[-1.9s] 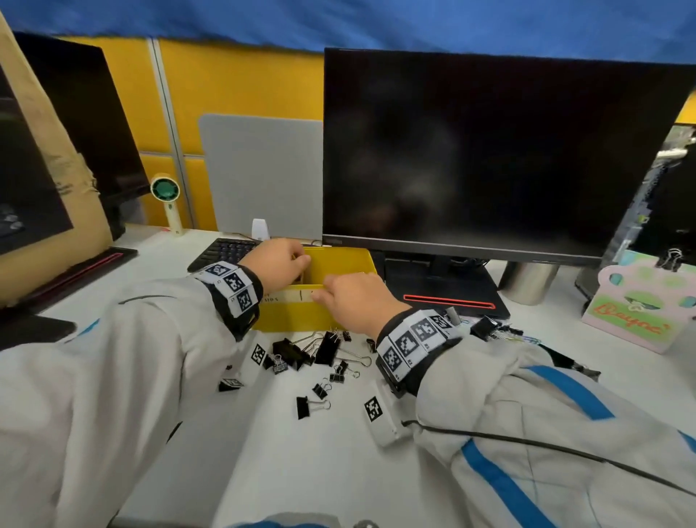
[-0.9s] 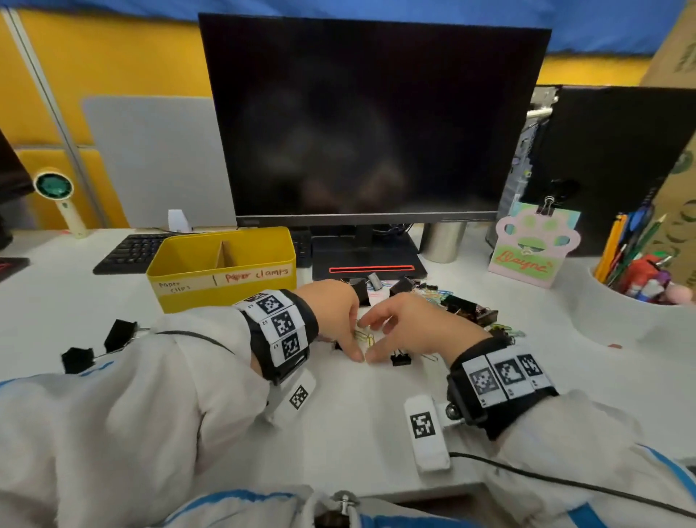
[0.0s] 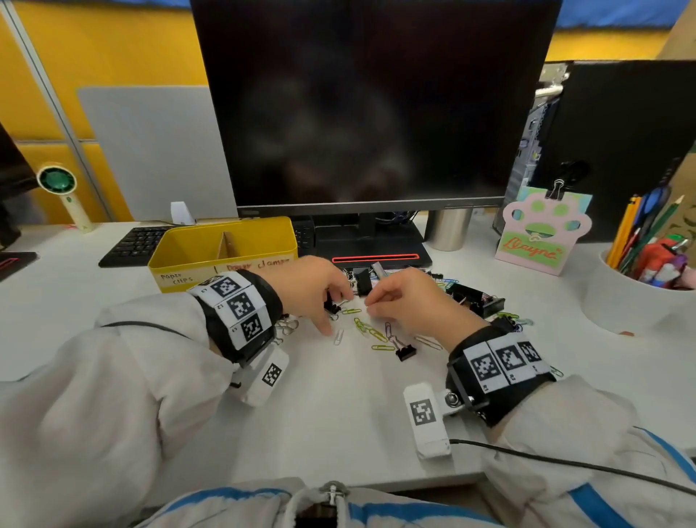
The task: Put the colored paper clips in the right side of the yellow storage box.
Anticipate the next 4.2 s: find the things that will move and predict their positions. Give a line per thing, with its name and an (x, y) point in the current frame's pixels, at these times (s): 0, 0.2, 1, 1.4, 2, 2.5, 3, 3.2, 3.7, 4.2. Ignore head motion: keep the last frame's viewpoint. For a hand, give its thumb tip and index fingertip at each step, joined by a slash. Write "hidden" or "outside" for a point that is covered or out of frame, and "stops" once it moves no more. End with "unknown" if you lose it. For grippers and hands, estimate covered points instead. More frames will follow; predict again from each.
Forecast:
bunch of mostly yellow and blue paper clips: (370, 330) (370, 330) (370, 330) (370, 330) (370, 333) (369, 323) (342, 298) (331, 287) (334, 294) (330, 299)
left hand: (334, 328)/(349, 298) (335, 338)/(347, 305) (325, 320)/(338, 304) (342, 344)/(353, 303) (359, 343)/(358, 320) (362, 339)/(363, 328) (353, 281)/(343, 305) (335, 267)/(354, 301) (343, 275)/(342, 299) (356, 342)/(355, 324)
right hand: (366, 311)/(365, 307) (391, 355)/(409, 333) (418, 315)/(393, 312) (417, 360)/(403, 321) (391, 363)/(388, 323) (363, 346)/(363, 323) (358, 318)/(358, 317) (340, 306)/(337, 294) (359, 304)/(347, 296) (368, 341)/(360, 333)

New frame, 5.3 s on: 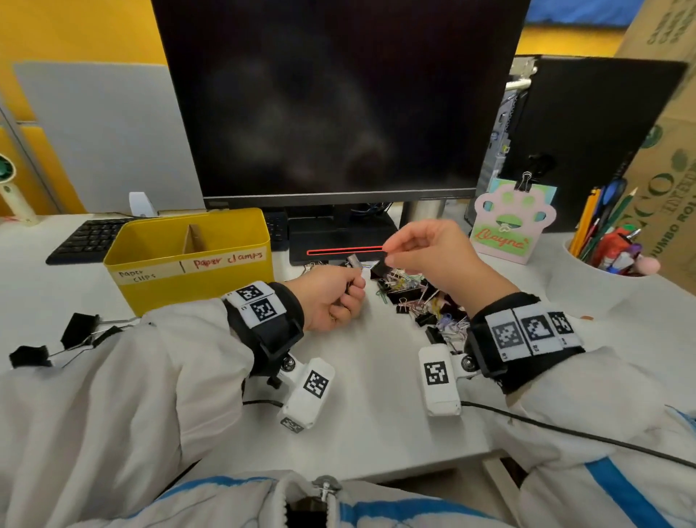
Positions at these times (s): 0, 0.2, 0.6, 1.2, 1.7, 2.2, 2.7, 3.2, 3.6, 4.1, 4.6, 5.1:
bunch of mostly yellow and blue paper clips: hidden hidden hidden hidden hidden hidden hidden (419, 312) (434, 306) (446, 323) (441, 291) (409, 289)
bunch of blue, pink and yellow paper clips: (451, 330) (451, 330) (451, 330) (451, 330) (451, 330) (451, 330) (492, 341) (476, 349) (476, 349) (476, 349) (476, 349) (469, 344)
left hand: (358, 270)/(360, 284) (406, 274)/(404, 300) (446, 327)/(428, 311) (458, 312)/(453, 300) (423, 307)/(412, 302) (440, 311)/(430, 300) (449, 290)/(429, 309) (435, 261)/(464, 304) (465, 297)/(453, 303) (476, 365)/(454, 347) (475, 331)/(443, 318) (427, 330)/(421, 309)
right hand: (385, 261)/(385, 251) (463, 283)/(468, 270) (480, 320)/(487, 310) (462, 315)/(471, 307) (494, 289)/(502, 288) (449, 328)/(490, 321) (464, 321)/(460, 313) (435, 297)/(432, 281) (475, 323)/(480, 306) (490, 345)/(483, 321) (476, 308)/(466, 311) (473, 369)/(435, 306)

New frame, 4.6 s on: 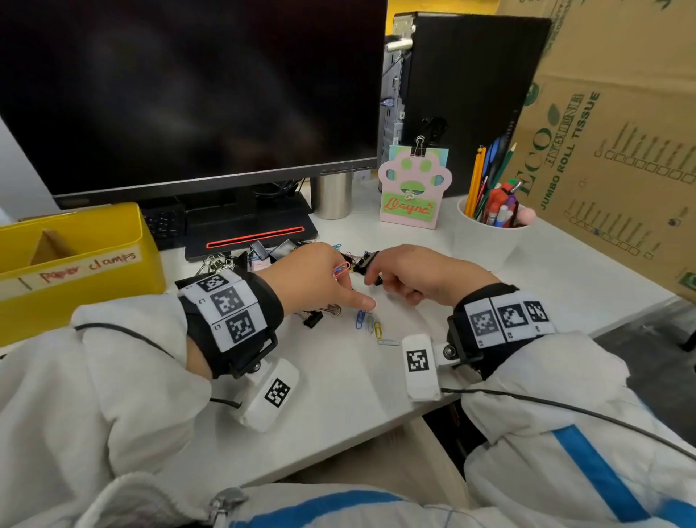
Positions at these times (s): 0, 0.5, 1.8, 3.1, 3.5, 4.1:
bunch of mostly yellow and blue paper clips: (340, 268) (314, 269) (311, 267) outside outside hidden
bunch of blue, pink and yellow paper clips: (369, 322) (366, 317) (311, 265) hidden hidden hidden
left hand: (375, 303)/(346, 295) (333, 310)/(328, 289) (329, 282)/(291, 293) outside outside (13, 225)/(31, 206)
right hand: (378, 279)/(371, 284) (377, 341)/(342, 283) (320, 284)/(330, 274) outside (17, 233)/outside (98, 226)/(77, 230)

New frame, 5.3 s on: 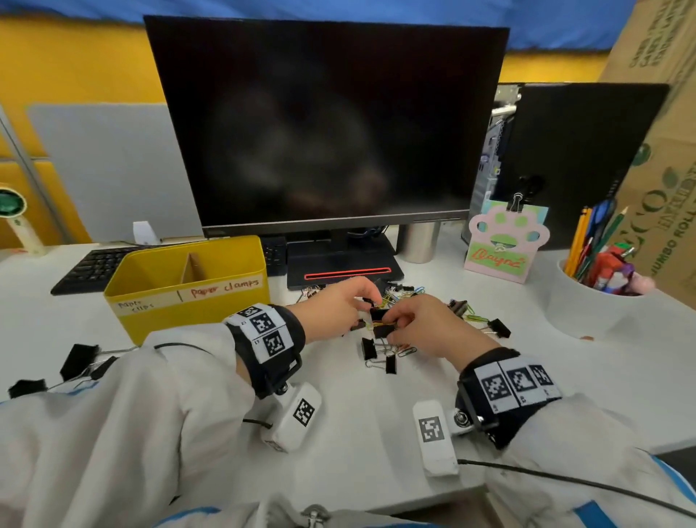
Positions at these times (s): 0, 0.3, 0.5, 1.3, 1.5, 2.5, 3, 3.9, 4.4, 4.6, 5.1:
bunch of mixed colored paper clips: hidden hidden hidden (346, 290) (346, 295) (343, 319) hidden hidden hidden hidden hidden
left hand: (350, 316)/(383, 305) (382, 330)/(388, 319) (379, 328)/(379, 320) (343, 275)/(340, 278) (375, 303)/(369, 308) (355, 311)/(355, 297) (395, 329)/(384, 318) (374, 294)/(375, 304) (358, 318)/(348, 301) (362, 325)/(358, 313) (377, 321)/(384, 307)
right hand: (389, 339)/(382, 325) (393, 347)/(388, 339) (400, 347)/(400, 341) (396, 342)/(403, 328) (396, 343)/(401, 333) (436, 312)/(429, 306) (421, 370)/(413, 355) (410, 288)/(396, 284) (435, 301)/(427, 299) (417, 312)/(394, 300) (401, 328)/(393, 325)

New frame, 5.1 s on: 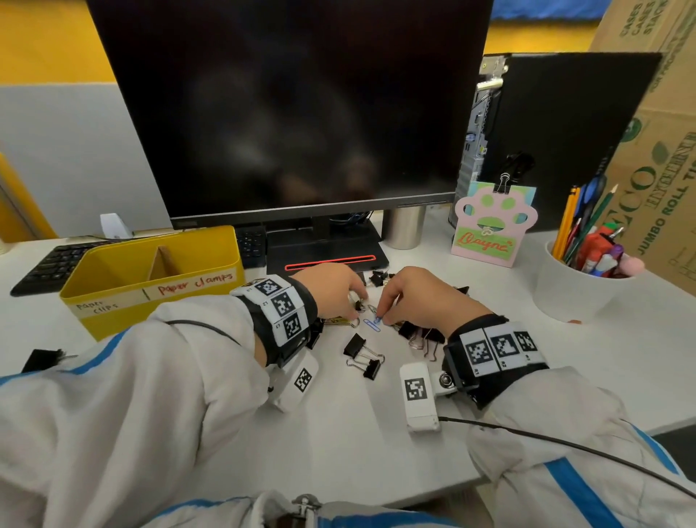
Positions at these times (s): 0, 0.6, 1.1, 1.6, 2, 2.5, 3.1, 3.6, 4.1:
bunch of mixed colored paper clips: hidden (326, 300) (336, 309) (324, 305) (314, 302) (301, 298) hidden hidden (337, 303)
left hand: (360, 312)/(367, 297) (337, 253)/(352, 272) (327, 278)/(358, 284) (336, 326)/(331, 315) (334, 331)/(332, 326) (311, 288)/(314, 289) (339, 308)/(329, 303) (311, 309)/(307, 303) (349, 260)/(356, 294)
right hand: (385, 319)/(377, 316) (371, 319)/(361, 315) (336, 287)/(331, 283) (341, 338)/(335, 321) (346, 338)/(335, 323) (354, 333)/(343, 310) (343, 343)/(339, 335) (348, 334)/(351, 336) (355, 282)/(349, 285)

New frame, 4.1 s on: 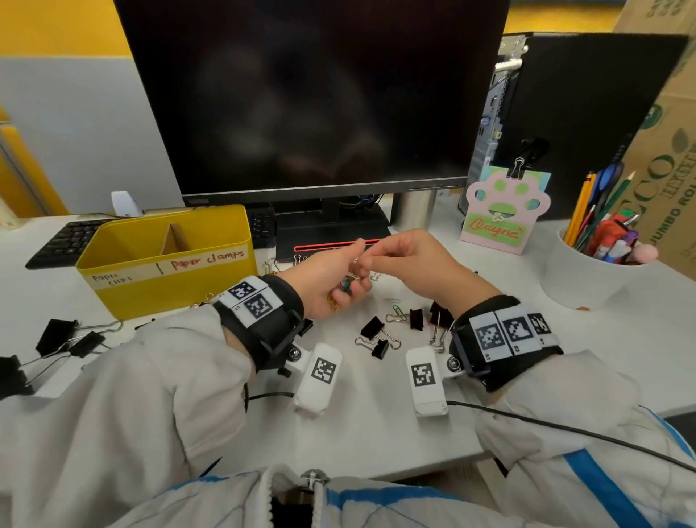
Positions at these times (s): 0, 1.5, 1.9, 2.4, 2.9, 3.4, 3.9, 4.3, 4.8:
bunch of mixed colored paper clips: (346, 283) hidden hidden hidden hidden hidden (380, 263) hidden hidden
large black binder clip: (464, 283) (464, 283) (464, 283) (464, 283) (464, 283) (464, 283) (458, 277) (397, 306) (395, 309)
left hand: (359, 241)/(366, 275) (392, 304)/(365, 284) (409, 317)/(395, 302) (406, 276)/(397, 288) (412, 276)/(401, 292) (407, 314)/(394, 314) (392, 261)/(394, 255) (418, 244)/(402, 268) (418, 302)/(402, 290)
right hand: (365, 262)/(359, 265) (490, 282)/(469, 269) (461, 298)/(457, 281) (438, 297)/(435, 285) (423, 317)/(415, 302) (474, 254)/(465, 255) (443, 290)/(455, 269) (421, 320)/(441, 299) (428, 324)/(436, 309)

